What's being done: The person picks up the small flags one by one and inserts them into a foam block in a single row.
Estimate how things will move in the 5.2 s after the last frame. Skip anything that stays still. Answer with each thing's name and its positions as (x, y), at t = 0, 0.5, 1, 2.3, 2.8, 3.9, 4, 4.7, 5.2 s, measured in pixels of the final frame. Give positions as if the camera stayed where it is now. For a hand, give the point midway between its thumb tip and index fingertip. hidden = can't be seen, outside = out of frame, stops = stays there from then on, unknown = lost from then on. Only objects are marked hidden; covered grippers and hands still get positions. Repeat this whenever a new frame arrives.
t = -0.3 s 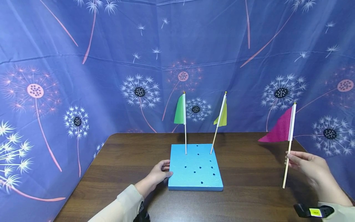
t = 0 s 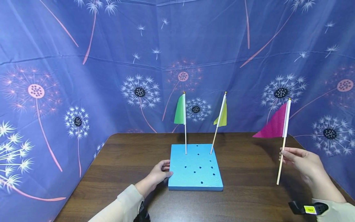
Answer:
small pink flag: (279, 128) (267, 121) (252, 109) (212, 107) (206, 110) (196, 117) stops
right hand: (286, 152) (274, 145) (257, 134) (218, 128) (211, 129) (203, 135) stops

